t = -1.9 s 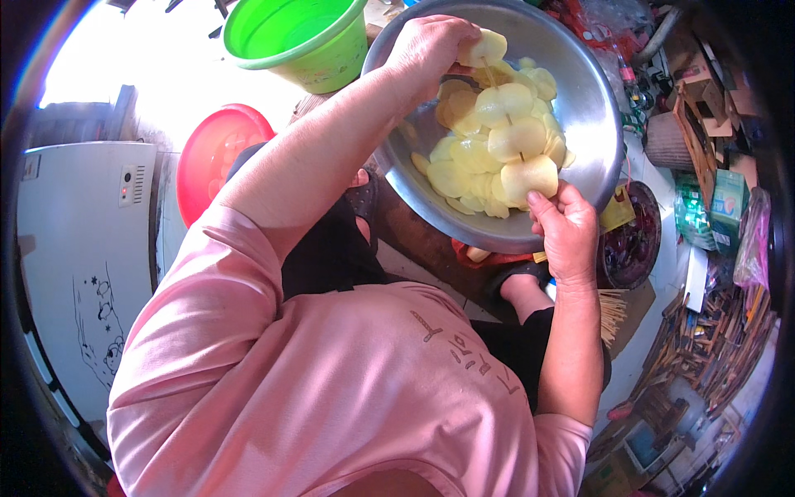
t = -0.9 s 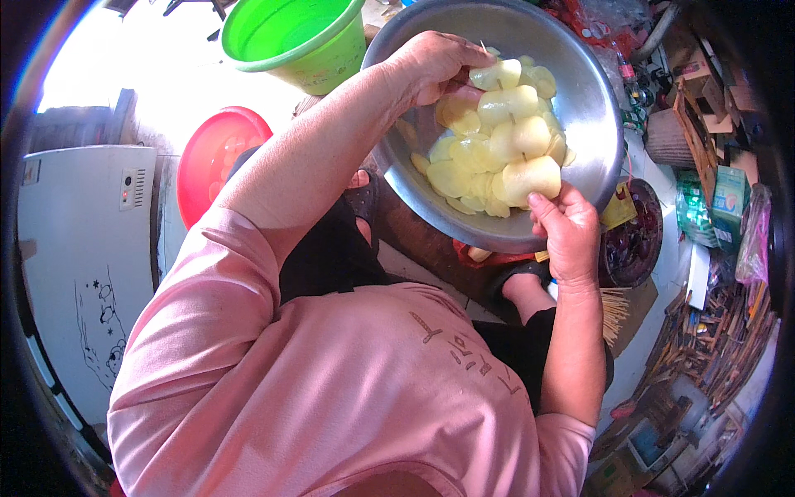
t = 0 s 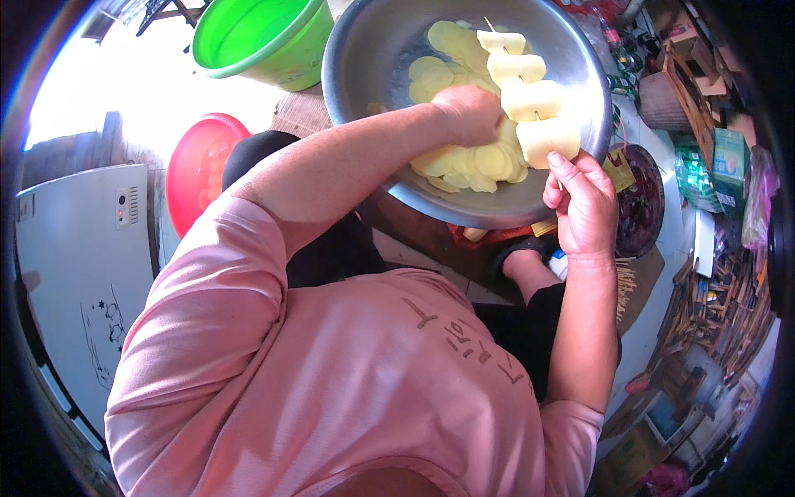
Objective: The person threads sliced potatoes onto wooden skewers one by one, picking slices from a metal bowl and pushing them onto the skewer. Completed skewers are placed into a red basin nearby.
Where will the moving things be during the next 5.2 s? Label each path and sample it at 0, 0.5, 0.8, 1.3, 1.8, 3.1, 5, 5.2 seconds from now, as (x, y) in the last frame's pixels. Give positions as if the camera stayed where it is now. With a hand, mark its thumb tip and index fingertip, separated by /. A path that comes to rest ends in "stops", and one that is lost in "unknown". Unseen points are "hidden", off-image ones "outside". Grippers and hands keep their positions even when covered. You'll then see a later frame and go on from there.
wooden skewer with potato slices: (528, 97) (525, 103) (519, 104) (510, 108) (516, 97) (495, 91) (499, 80) (499, 85)
potato slice: (502, 42) (494, 48) (487, 52) (479, 58) (489, 40) (477, 46) (500, 48) (491, 54)
potato slice: hidden hidden hidden hidden hidden (465, 18) (489, 27) (473, 35)
left hand: (485, 136)/(482, 126) (482, 168)/(489, 144) (486, 161)/(497, 146) (491, 161)/(504, 145) (493, 106)/(496, 87) (460, 8)/(460, 1) (491, 41)/(487, 19) (500, 62)/(494, 58)
right hand: (557, 155)/(550, 151) (554, 159)/(545, 156) (548, 160)/(541, 157) (542, 161)/(535, 158) (548, 161)/(541, 155) (528, 169)/(530, 157) (527, 166)/(526, 155) (532, 162)/(530, 154)

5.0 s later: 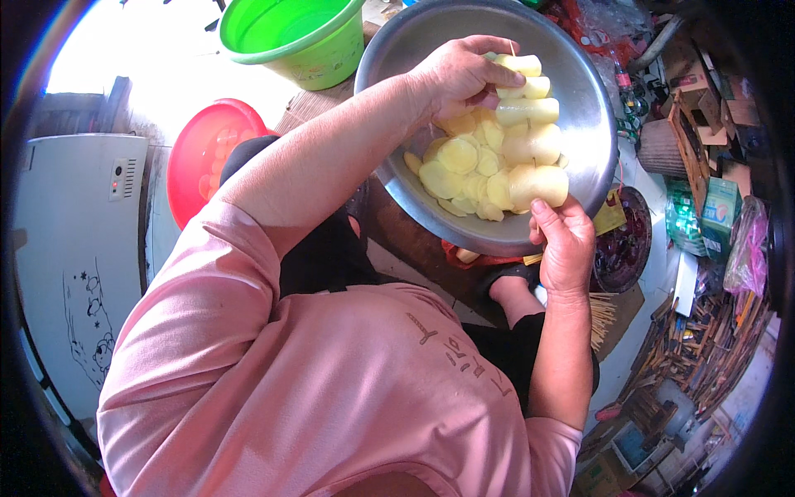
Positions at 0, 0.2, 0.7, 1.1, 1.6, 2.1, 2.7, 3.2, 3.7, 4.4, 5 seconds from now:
wooden skewer with potato slices: (528, 122) (526, 126) (530, 130) (534, 128) (532, 133) (523, 127) (480, 129) (444, 148) (438, 157) stops
potato slice: (527, 87) (517, 91) (519, 93) (527, 94) (523, 94) (515, 92) (464, 99) (431, 128) hidden hidden hidden
potato slice: (519, 65) (507, 72) (514, 71) (522, 74) (517, 74) (508, 71) (456, 85) (423, 115) hidden hidden hidden
left hand: (522, 81)/(520, 57) (527, 101)/(520, 95) (530, 116)/(527, 109) (530, 140)/(533, 113) (529, 121)/(530, 112) (513, 81)/(513, 83) (474, 29)/(469, 37) (488, 50)/(481, 43) (508, 63)/(494, 55) (510, 115)/(497, 103) (491, 149)/(495, 137)
right hand: (536, 202)/(535, 192) (541, 199)/(539, 190) (533, 200)/(534, 190) (535, 200)/(535, 192) (537, 200)/(536, 194) (535, 199)/(533, 189) (503, 189)/(501, 185) (487, 202)/(493, 190) (506, 221)/(513, 202) (496, 229)/(502, 209) (506, 241)/(511, 223)

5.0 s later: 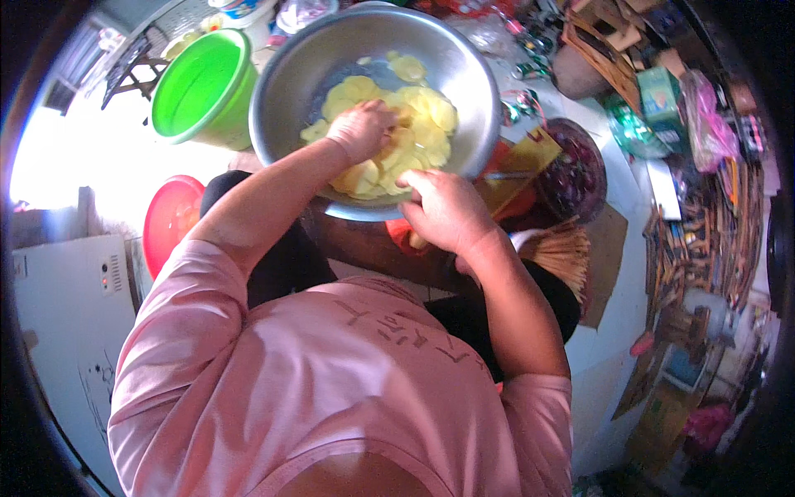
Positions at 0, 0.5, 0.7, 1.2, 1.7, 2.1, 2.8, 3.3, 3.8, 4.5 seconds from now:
bunch of wooden skewers: hidden hidden hidden hidden hidden (574, 239) (407, 114) (410, 146) (402, 143) (391, 122)
potato slice: hidden (411, 103) (411, 99) (406, 102) (410, 100) (400, 99) (429, 159) (408, 120) (402, 122) (408, 144)
left hand: (388, 137)/(389, 126) (400, 99)/(402, 92) (397, 93)/(402, 87) (394, 96)/(398, 89) (393, 97)/(397, 88) (388, 87)/(394, 84) (417, 144)/(436, 142) (399, 108)/(411, 105) (388, 108)/(402, 103) (402, 126)/(410, 124)
right hand: (410, 203)/(411, 187) (542, 191)/(547, 179) (552, 217)/(554, 206) (552, 237)/(554, 237) (561, 240)/(562, 240) (604, 263)/(603, 263) (442, 186)/(434, 192) (423, 185)/(420, 179) (430, 156)/(430, 141) (412, 177)/(413, 173)

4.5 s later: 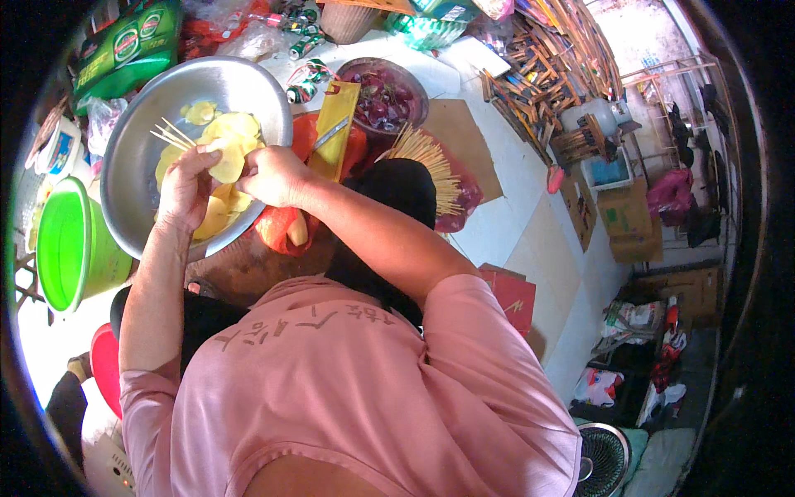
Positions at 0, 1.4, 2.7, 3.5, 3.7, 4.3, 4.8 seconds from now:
bunch of wooden skewers: (205, 154) (223, 160) (229, 153) (221, 137) (227, 140) (248, 131) (232, 148)
potato slice: (225, 160) (164, 148) (194, 150) (229, 170) (238, 174) (257, 164) (249, 182)
left hand: (213, 151)/(219, 146) (157, 143)/(156, 142) (180, 142)/(185, 142) (215, 158)/(218, 156) (219, 160)/(225, 163) (227, 171)/(216, 170) (172, 137)/(172, 128)
right hand: (244, 182)/(245, 179) (252, 192)/(249, 190) (256, 193)/(251, 189) (239, 185)/(238, 177) (243, 179)/(242, 178) (263, 167)/(262, 169) (255, 186)/(256, 189)

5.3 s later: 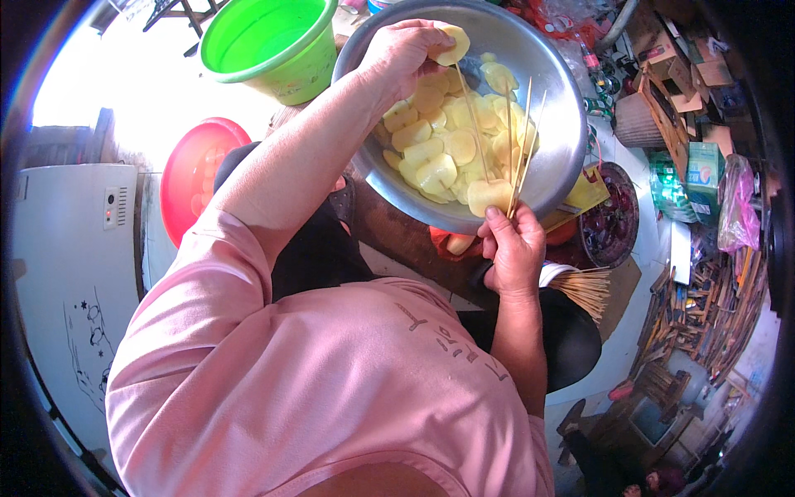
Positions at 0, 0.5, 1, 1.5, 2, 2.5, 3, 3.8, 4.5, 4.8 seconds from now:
bunch of wooden skewers: (509, 152) (514, 155) (514, 152) (530, 152) (535, 157) (526, 155) (517, 157) (516, 162) (529, 157) (543, 163)
potato slice: (489, 198) (492, 201) (494, 200) (506, 198) (511, 200) (505, 203) (498, 207) (494, 211) (504, 203) (518, 202)
potato slice: (450, 45) (464, 63) (484, 113) (505, 171) (512, 172) (505, 175) (496, 179) (492, 183) (506, 179) (521, 177)
potato slice: hidden hidden hidden hidden hidden (472, 62) (467, 57) (473, 81) (501, 156) (519, 153)
left hand: (450, 41)/(448, 34) (461, 50)/(466, 46) (481, 102)/(479, 106) (487, 105)/(484, 110) (459, 142)/(459, 129) (473, 62)/(471, 57) (464, 56)/(469, 51) (468, 61)/(472, 66) (504, 140)/(500, 142) (477, 123)/(471, 111)
right hand: (492, 208)/(490, 209) (494, 212)/(493, 212) (495, 213)/(493, 209) (506, 208)/(504, 206) (513, 209)/(510, 207) (505, 213)/(503, 210) (497, 216)/(496, 212) (493, 221)/(493, 213) (504, 213)/(502, 211) (517, 212)/(517, 206)

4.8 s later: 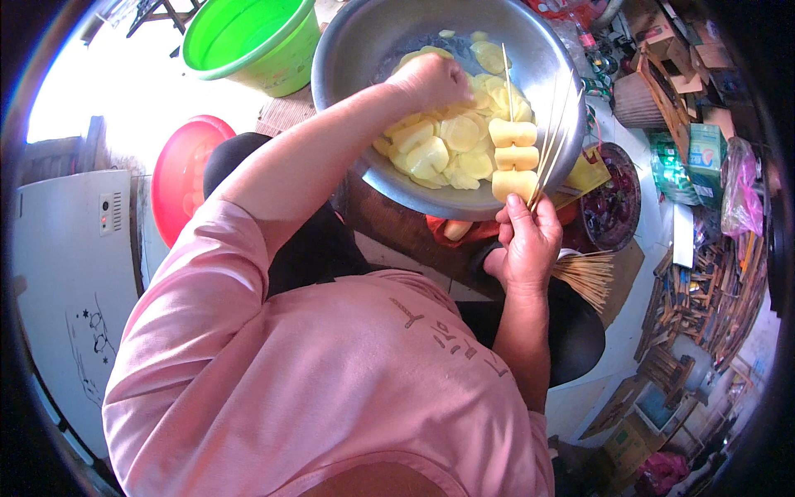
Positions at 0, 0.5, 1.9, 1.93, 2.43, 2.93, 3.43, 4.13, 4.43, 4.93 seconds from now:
bunch of wooden skewers: (539, 143) (541, 149) (517, 143) (518, 143) (506, 140) (518, 141) (542, 147) (555, 155) (554, 157) (536, 153)
potato slice: (514, 185) (514, 190) (496, 193) (497, 193) (486, 190) (496, 190) (518, 188) (530, 192) (527, 194) (512, 196)
potato slice: (517, 158) (515, 163) (492, 167) (493, 167) (482, 163) (494, 165) (520, 161) (531, 166) (529, 168) (510, 169)
potato slice: (513, 133) (511, 137) (484, 144) (485, 144) (476, 138) (492, 143) (518, 138) (529, 142) (526, 144) (504, 147)
potato slice: hidden hidden (463, 56) (465, 60) (460, 58) (488, 117) (514, 114) (527, 119) (525, 122) (500, 124)
left hand: (469, 104)/(462, 92) (460, 125)/(460, 118) (461, 45)/(466, 46) (462, 48)/(468, 49) (454, 40)/(461, 41) (487, 100)/(485, 106) (469, 98)/(458, 92) (466, 123)/(460, 111) (472, 120)/(466, 106) (478, 75)/(476, 78)
right hand: (514, 195)/(513, 189) (516, 200)/(513, 196) (497, 203)/(495, 204) (497, 203)/(496, 204) (490, 201)/(489, 199) (494, 201)/(494, 199) (517, 198)/(514, 194) (530, 201)/(528, 199) (529, 204)/(527, 201) (515, 206)/(512, 202)

